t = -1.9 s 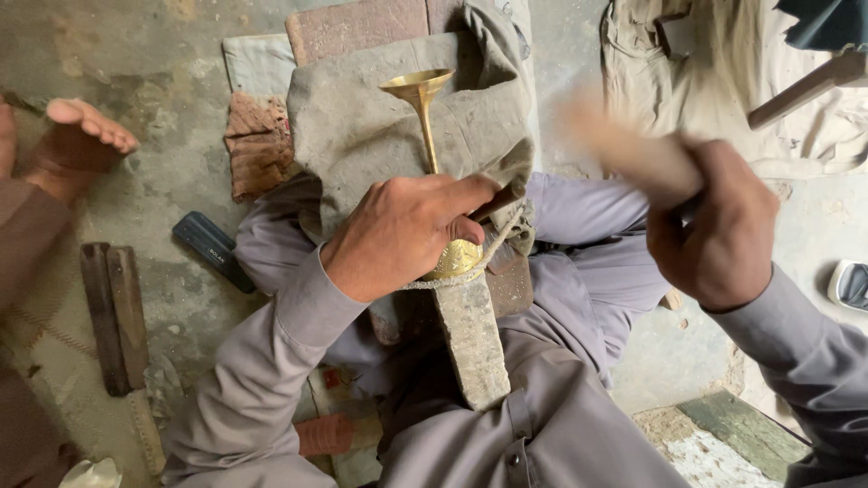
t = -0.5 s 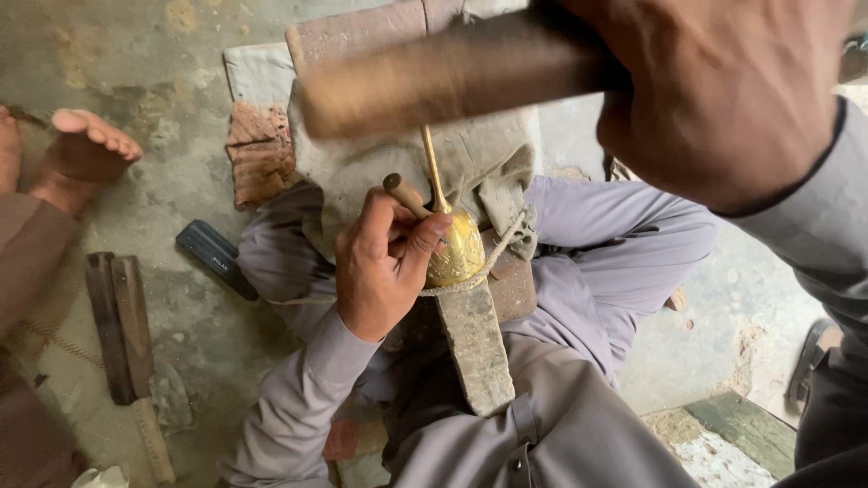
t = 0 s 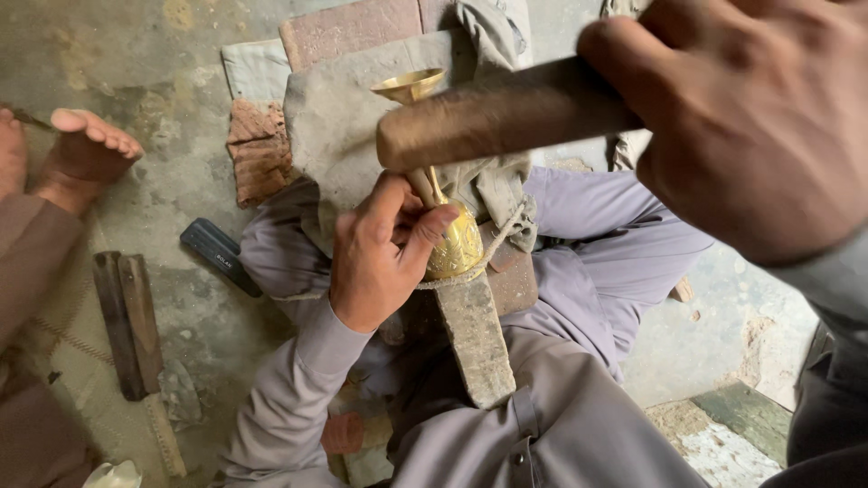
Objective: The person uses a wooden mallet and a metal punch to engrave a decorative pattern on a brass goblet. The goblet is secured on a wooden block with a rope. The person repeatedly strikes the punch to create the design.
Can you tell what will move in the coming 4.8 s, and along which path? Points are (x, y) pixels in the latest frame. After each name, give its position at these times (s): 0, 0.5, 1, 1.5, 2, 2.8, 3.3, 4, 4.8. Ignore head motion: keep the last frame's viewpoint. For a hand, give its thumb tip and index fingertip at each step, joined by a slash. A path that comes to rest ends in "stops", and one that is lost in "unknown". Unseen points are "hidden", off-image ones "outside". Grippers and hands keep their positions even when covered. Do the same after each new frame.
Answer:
wooden mallet stick: (610, 88) (728, 173) (714, 154) (652, 145) (594, 109) (619, 104) (656, 164) (664, 217) (658, 221)
metal punch: (426, 191) (501, 207) (513, 209) (475, 207) (423, 206) (432, 202) (479, 212) (308, 247) (335, 223)
left hand: (448, 210)/(422, 197) (494, 231)/(506, 188) (499, 233)/(513, 201) (474, 225)/(471, 201) (450, 220)/(423, 218) (458, 216)/(425, 212) (484, 225)/(488, 193) (342, 246)/(324, 234) (364, 222)/(333, 203)
right hand: (649, 79)/(606, 54) (737, 184)/(741, 135) (660, 187)/(677, 158) (653, 152)/(660, 125) (579, 71)/(561, 54) (627, 98)/(610, 77) (661, 164)/(663, 139) (632, 240)/(656, 227) (624, 233)/(629, 235)

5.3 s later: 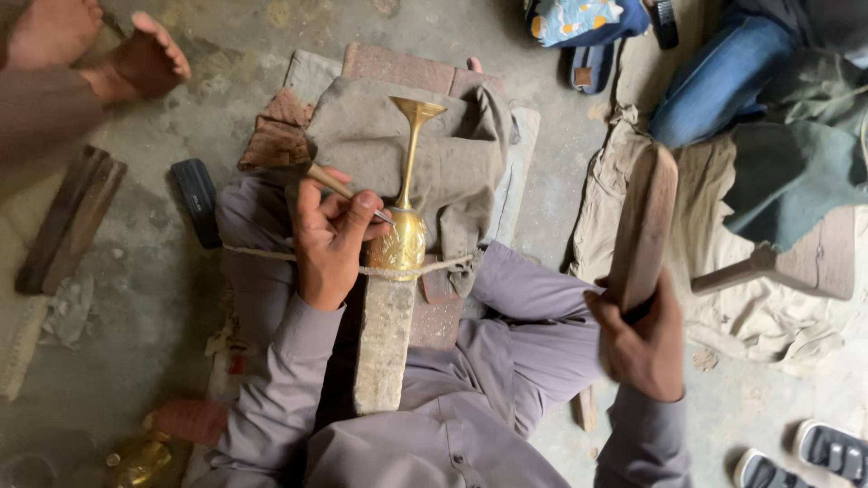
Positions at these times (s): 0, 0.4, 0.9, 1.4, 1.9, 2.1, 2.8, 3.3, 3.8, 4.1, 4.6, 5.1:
wooden mallet stick: (637, 258) (549, 96) (470, 73) (468, 89) (459, 105) (483, 121) (653, 264) (612, 302) (610, 282) (563, 281) (587, 203) (610, 176)
metal punch: (346, 192) (360, 192) (352, 214) (353, 216) (375, 190) (384, 179) (419, 138) (491, 193) (492, 223) (485, 228) (463, 180) (460, 168)
left hand: (369, 194)/(349, 176) (383, 198)/(366, 186) (376, 211)/(352, 203) (375, 215)/(353, 209) (382, 231)/(373, 221) (390, 230)/(379, 215) (441, 176)/(428, 145) (475, 217)/(500, 190) (464, 210)/(488, 217) (458, 211)/(482, 218) (461, 213)/(448, 180) (465, 195)/(451, 173)
right hand: (601, 302)/(627, 258) (580, 123)/(561, 51) (373, 85)/(409, 83) (412, 82)/(447, 97) (457, 78)/(467, 69) (476, 89)/(475, 72) (614, 292)/(637, 272) (582, 326)/(604, 306) (563, 281)/(584, 268) (564, 287)/(582, 268) (590, 225)/(590, 194) (617, 195)/(623, 154)

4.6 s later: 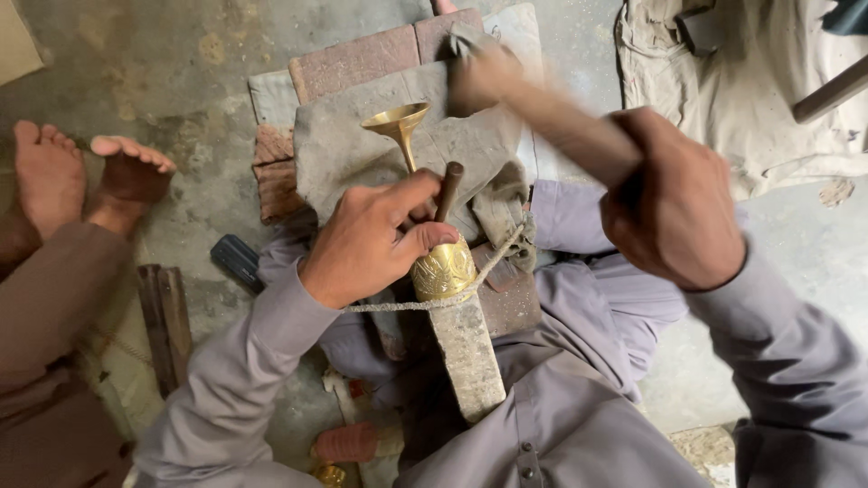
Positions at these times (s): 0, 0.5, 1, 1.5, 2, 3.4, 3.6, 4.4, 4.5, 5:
wooden mallet stick: (610, 152) (628, 116) (633, 157) (641, 215) (610, 222) (584, 89) (596, 113) (632, 184) (638, 193) (618, 247)
metal punch: (446, 199) (437, 187) (465, 206) (492, 197) (502, 223) (407, 188) (408, 187) (483, 199) (487, 199) (488, 206)
left hand: (459, 239)/(430, 205) (455, 218)/(431, 196) (476, 243)/(450, 209) (494, 233)/(482, 194) (479, 234)/(492, 213) (435, 205)/(405, 205) (438, 207)/(407, 209) (481, 232)/(469, 197) (479, 233)/(472, 198) (489, 229)/(485, 195)
right hand: (624, 177)/(610, 139) (646, 136)/(635, 82) (634, 169)/(624, 130) (641, 232)/(652, 201) (605, 240)/(618, 216) (608, 98)/(586, 62) unknown

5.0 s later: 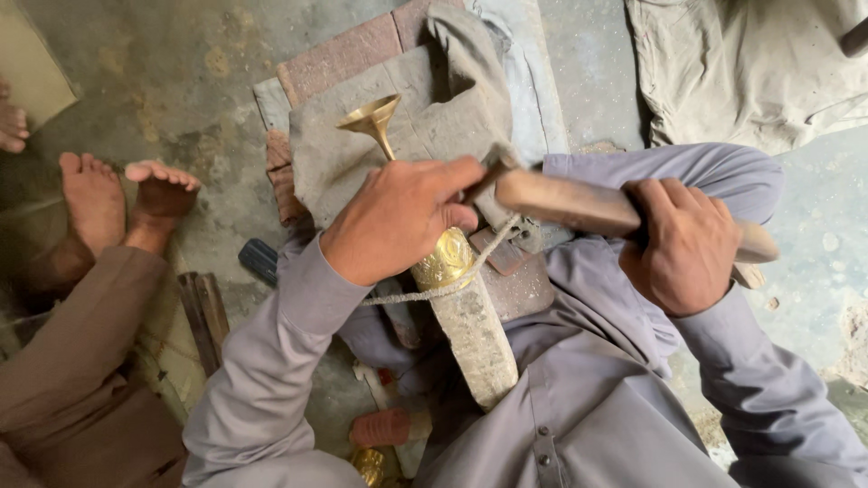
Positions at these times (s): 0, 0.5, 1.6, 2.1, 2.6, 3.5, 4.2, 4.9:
wooden mallet stick: (635, 217) (640, 172) (594, 215) (613, 202) (599, 129) (579, 86) (671, 161) (665, 119)
metal punch: (476, 191) (492, 182) (282, 281) (333, 259) (383, 226) (409, 208) (469, 219) (399, 216)
left hand: (480, 215)/(472, 180) (483, 216)/(477, 183) (310, 275)/(296, 267) (359, 254)/(333, 240) (413, 226)/(389, 225) (436, 224)/(404, 203) (444, 232)/(457, 208) (425, 228)/(406, 207)
right hand: (636, 232)/(631, 190) (616, 225)/(629, 178) (558, 207)/(537, 184) (582, 185)/(560, 162) (635, 120)/(601, 87) (589, 98)/(555, 61) (618, 212)/(641, 176) (609, 198)/(630, 135)

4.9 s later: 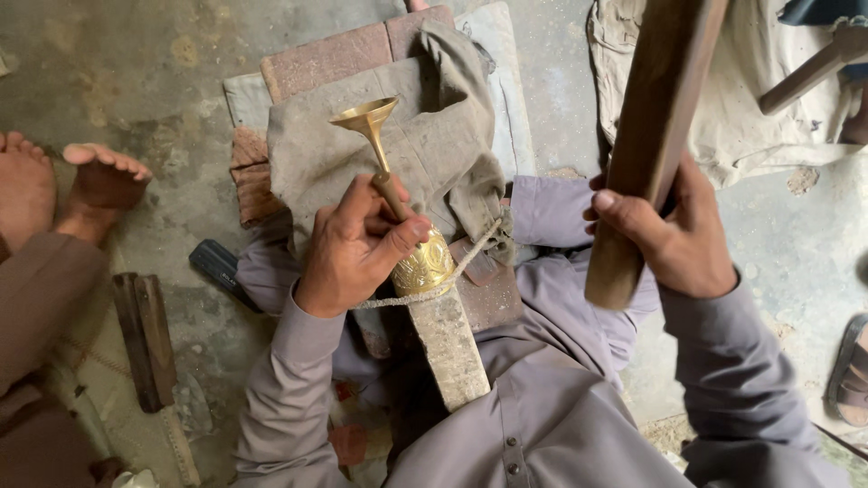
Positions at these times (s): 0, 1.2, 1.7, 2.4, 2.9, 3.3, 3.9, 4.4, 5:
wooden mallet stick: (654, 136) (595, 70) (597, 113) (565, 90) (566, 89) (568, 87) (562, 122) (586, 87) (541, 91)
metal punch: (397, 207) (412, 204) (415, 202) (424, 177) (425, 178) (431, 176) (431, 180) (407, 182) (410, 184)
left hand: (423, 221)/(404, 199) (435, 218)/(420, 197) (432, 208)/(420, 192) (444, 189)/(421, 173) (446, 190)/(433, 173) (448, 191)/(438, 172) (448, 194)/(440, 174) (426, 190)/(414, 176) (432, 198)/(416, 186)
right hand: (600, 205)/(619, 149) (599, 94)/(578, 76) (609, 116)/(591, 91) (572, 102)/(561, 89) (576, 104)/(569, 73) (574, 117)/(557, 80) (584, 130)/(558, 89) (587, 117)/(590, 67) (560, 97)/(527, 69)

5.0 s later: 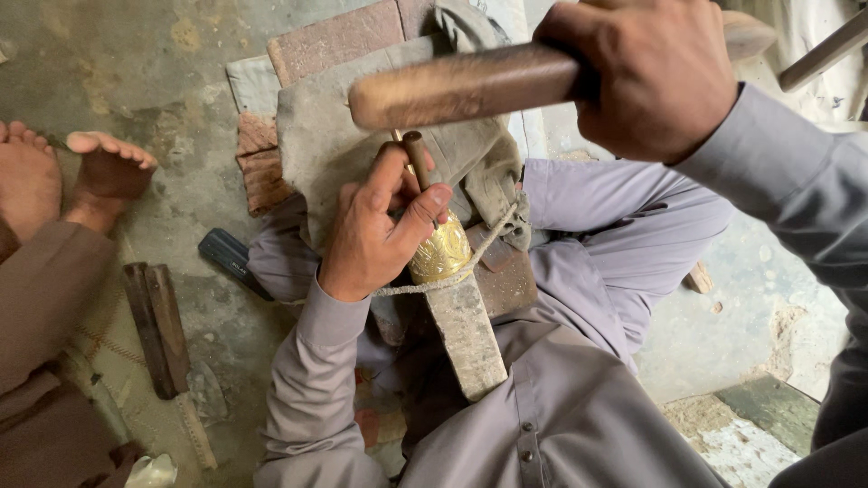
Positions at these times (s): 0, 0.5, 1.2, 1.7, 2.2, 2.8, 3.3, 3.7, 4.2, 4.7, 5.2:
wooden mallet stick: (563, 72) (584, 52) (591, 78) (552, 60) (532, 70) (493, 44) (490, 14) (563, 36) (517, 48) (584, 54) (606, 75)
metal punch: (422, 171) (406, 187) (411, 195) (402, 188) (398, 187) (394, 185) (388, 187) (394, 186) (401, 190) stops
left hand: (445, 185)/(427, 172) (438, 193)/(411, 195) (433, 196)/(407, 203) (428, 190)/(406, 199) (424, 188)/(408, 189) (420, 187)/(404, 181) (416, 187)/(403, 181) (419, 188)/(409, 177) (421, 190)/(412, 177) (424, 192)/(415, 176) (424, 190)/(415, 184)
right hand: (582, 79)/(549, 48) (633, 66)/(593, 5) (608, 46)/(540, 23) (568, 45)/(539, 26) (529, 62)/(525, 31) (521, 17)/(488, 5) (523, 33)/outside (547, 22)/outside (554, 37)/(515, 13) (538, 31)/(521, 18) (542, 43)/(528, 15)

